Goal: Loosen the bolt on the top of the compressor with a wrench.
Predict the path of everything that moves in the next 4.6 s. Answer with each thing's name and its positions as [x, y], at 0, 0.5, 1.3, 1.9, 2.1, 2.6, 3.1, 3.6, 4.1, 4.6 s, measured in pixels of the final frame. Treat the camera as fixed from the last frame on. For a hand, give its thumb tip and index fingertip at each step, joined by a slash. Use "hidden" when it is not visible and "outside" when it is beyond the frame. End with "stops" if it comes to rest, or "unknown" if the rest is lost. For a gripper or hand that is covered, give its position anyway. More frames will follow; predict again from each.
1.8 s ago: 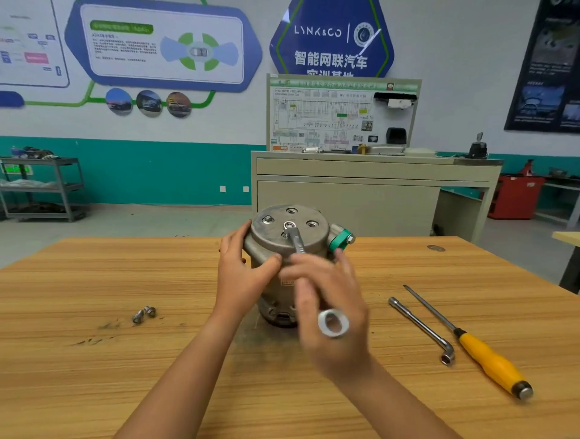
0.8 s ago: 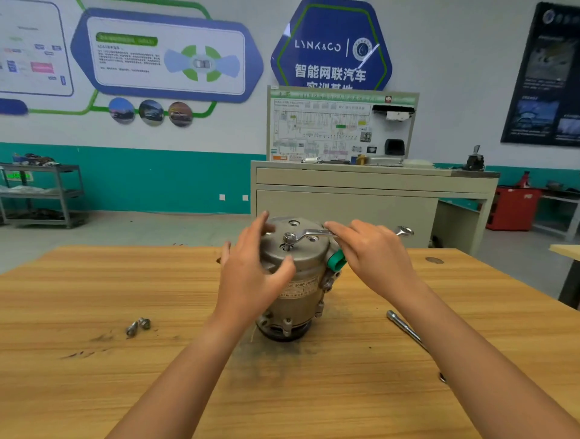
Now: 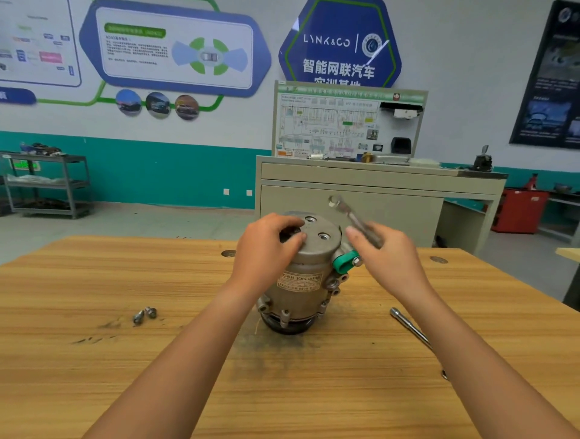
gray metal compressor: [296, 272] [296, 272] [296, 272] [286, 270] [288, 271] [281, 270] [279, 268] [286, 270] [289, 271] [294, 271]
silver offset ring wrench: [373, 238] [352, 245] [360, 248] [348, 243] [347, 244] [335, 252] [325, 239] [346, 246] [375, 255] [383, 258]
short silver bolt: [292, 233] [170, 267] [123, 315] [128, 318] stops
short silver bolt: [265, 231] [265, 231] [265, 231] [265, 231] [265, 231] [265, 231] [265, 231] [265, 231] [265, 231] [315, 238]
left hand: [302, 229]/[300, 214] [180, 266]/[186, 255] [120, 316]/[125, 313] [252, 252]/[250, 224] [258, 266]/[256, 241] [292, 295]/[288, 275] [253, 221]/[251, 208] [262, 225]/[256, 228] [266, 227]/[259, 226] [259, 226]/[271, 233]
right hand: [346, 228]/[346, 224] [328, 235]/[328, 242] [335, 235]/[339, 255] [323, 232]/[337, 215] [322, 232]/[334, 218] [312, 234]/[305, 228] [303, 227]/[302, 233] [319, 236]/[313, 223] [357, 240]/[335, 223] [334, 246]/[343, 232]

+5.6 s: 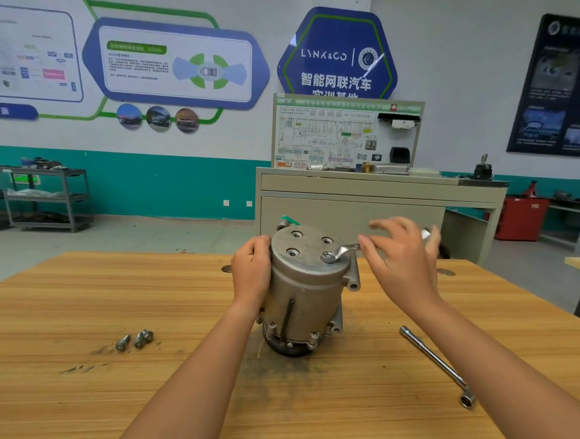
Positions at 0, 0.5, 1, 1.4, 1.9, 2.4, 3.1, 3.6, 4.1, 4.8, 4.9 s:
gray metal compressor: [302, 290] [300, 293] [294, 282] [291, 289] [294, 297] [287, 288] [292, 289] [296, 289] [297, 286] [299, 290] [300, 290]
silver offset ring wrench: [381, 244] [292, 205] [290, 294] [373, 240] [282, 212] [350, 279] [262, 247] [384, 265] [258, 241] [326, 223] [330, 228]
short silver bolt: [328, 257] [317, 253] [301, 247] [306, 248] [297, 246] [277, 240] [321, 254] [313, 254] [315, 252] [324, 254] [322, 254]
left hand: [261, 238]/[274, 251] [262, 239]/[274, 255] [245, 249]/[260, 254] [242, 247]/[260, 253] [252, 246]/[267, 263] [234, 251]/[253, 258] unknown
right hand: [359, 235]/[361, 239] [275, 223]/[291, 184] [246, 303]/[249, 308] [393, 231]/[446, 211] [257, 222]/[280, 215] [368, 280]/[352, 271] [168, 241]/[186, 243] [453, 262]/[435, 255] [214, 227]/[214, 216] [325, 198]/[323, 200] [280, 197]/[275, 190]

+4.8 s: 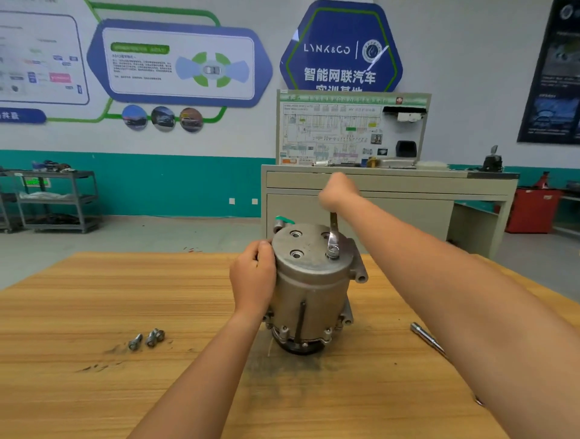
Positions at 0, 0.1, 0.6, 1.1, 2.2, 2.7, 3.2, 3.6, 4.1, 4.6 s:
silver offset ring wrench: [333, 220] [338, 225] [382, 281] hidden [271, 251] [344, 213] [294, 282] [361, 214] [278, 279] [298, 297]
short silver bolt: [333, 252] [331, 252] [316, 251] hidden [326, 251] [316, 245] [324, 252] [313, 241] hidden hidden
left hand: [261, 244]/[279, 258] [266, 239]/[278, 259] [250, 244]/[263, 262] [259, 243]/[271, 260] [244, 263]/[260, 255] [245, 248]/[258, 269] [247, 251]/[256, 261] [242, 253]/[253, 276] [247, 250]/[263, 265] [261, 248]/[270, 269]
right hand: [332, 195]/[330, 197] [286, 195]/[282, 188] [424, 286]/[412, 272] [230, 201]/[251, 167] [177, 256]/[191, 246] [362, 174]/[365, 196] [230, 318]/[237, 305] [401, 185]/[404, 187] [251, 207]/[266, 221] [271, 223]/[267, 220]

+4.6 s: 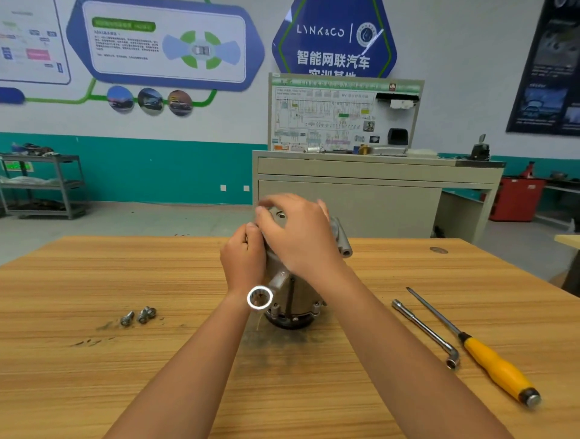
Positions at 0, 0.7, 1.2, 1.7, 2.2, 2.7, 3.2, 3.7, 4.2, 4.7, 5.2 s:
silver offset ring wrench: [285, 272] [367, 213] [302, 207] [311, 262] [377, 223] [385, 276] [344, 285] [348, 288] [404, 299] [389, 338] [411, 327]
short silver bolt: hidden [310, 226] [307, 225] [302, 224] [302, 219] [303, 225] [114, 305] [119, 312] [123, 319] stops
left hand: [250, 228]/[259, 247] [239, 228]/[256, 245] [251, 225]/[261, 246] [237, 229]/[248, 249] [315, 228]/[306, 200] [314, 205]/[309, 208] [114, 310]/[114, 299] [122, 304]/[120, 286] [281, 239]/[272, 217] [288, 246]/[283, 221] [284, 245]/[279, 217]
right hand: [259, 200]/[255, 198] [417, 189]/[413, 188] [237, 194]/[245, 162] [292, 284]/[287, 274] [409, 224]/[410, 220] [352, 210]/[349, 228] [321, 216]/[316, 234] [327, 220]/[326, 239] [387, 257]/[372, 250] [399, 356]/[383, 336] [396, 347]/[394, 323]

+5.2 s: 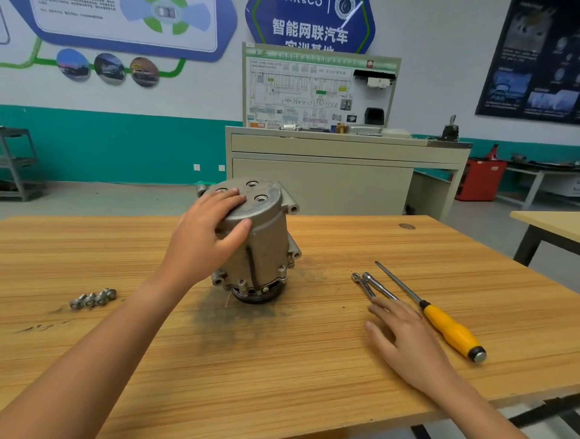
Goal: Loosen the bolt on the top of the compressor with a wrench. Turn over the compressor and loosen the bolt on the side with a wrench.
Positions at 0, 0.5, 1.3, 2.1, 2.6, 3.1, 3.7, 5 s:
gray metal compressor: [253, 241] [240, 239] [256, 233] [259, 234] [258, 235] [248, 239] [255, 253] [260, 242]
left hand: [248, 219]/[244, 191] [200, 216]/[163, 196] [219, 233]/[215, 221] [224, 222]/[236, 232] [220, 233]/[237, 240] [211, 243]/[228, 251] [205, 250]/[220, 266] [216, 233]/[226, 251]
right hand: [360, 317]/[360, 294] [275, 236]/[292, 214] [301, 216]/[318, 193] [273, 189]/[288, 180] [263, 240]/[287, 219] [256, 244]/[283, 218] [269, 263]/[286, 236] [297, 176]/[281, 183]

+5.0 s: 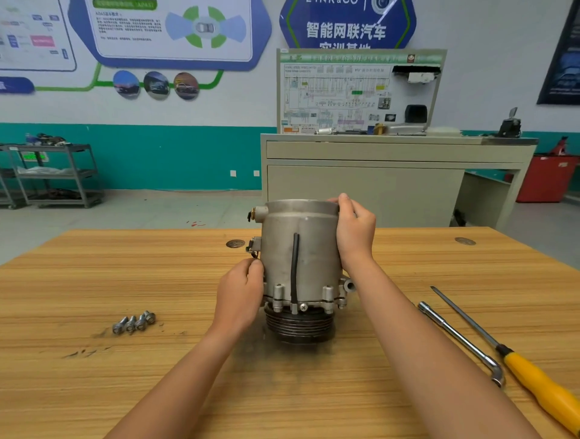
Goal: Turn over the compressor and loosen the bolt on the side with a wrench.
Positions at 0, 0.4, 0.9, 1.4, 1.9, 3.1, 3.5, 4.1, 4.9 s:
gray metal compressor: [301, 269] [300, 261] [302, 255] [305, 262] [306, 266] [299, 277] [302, 277] [297, 282] [295, 281]
left hand: [254, 258]/[265, 278] [259, 264]/[279, 266] [268, 255]/[278, 256] [270, 243]/[283, 261] [274, 248]/[288, 256] [280, 235]/[268, 253] [274, 250]/[273, 254] [261, 234]/[257, 253] [247, 257]/[254, 248]
right hand: [342, 194]/[325, 203] [314, 190]/[307, 201] [319, 196]/[319, 202] [326, 216]/[329, 216] [347, 228]/[341, 230] [334, 277]/[336, 254] [352, 261]/[333, 282] [343, 265]/[334, 276] [353, 272]/[340, 290]

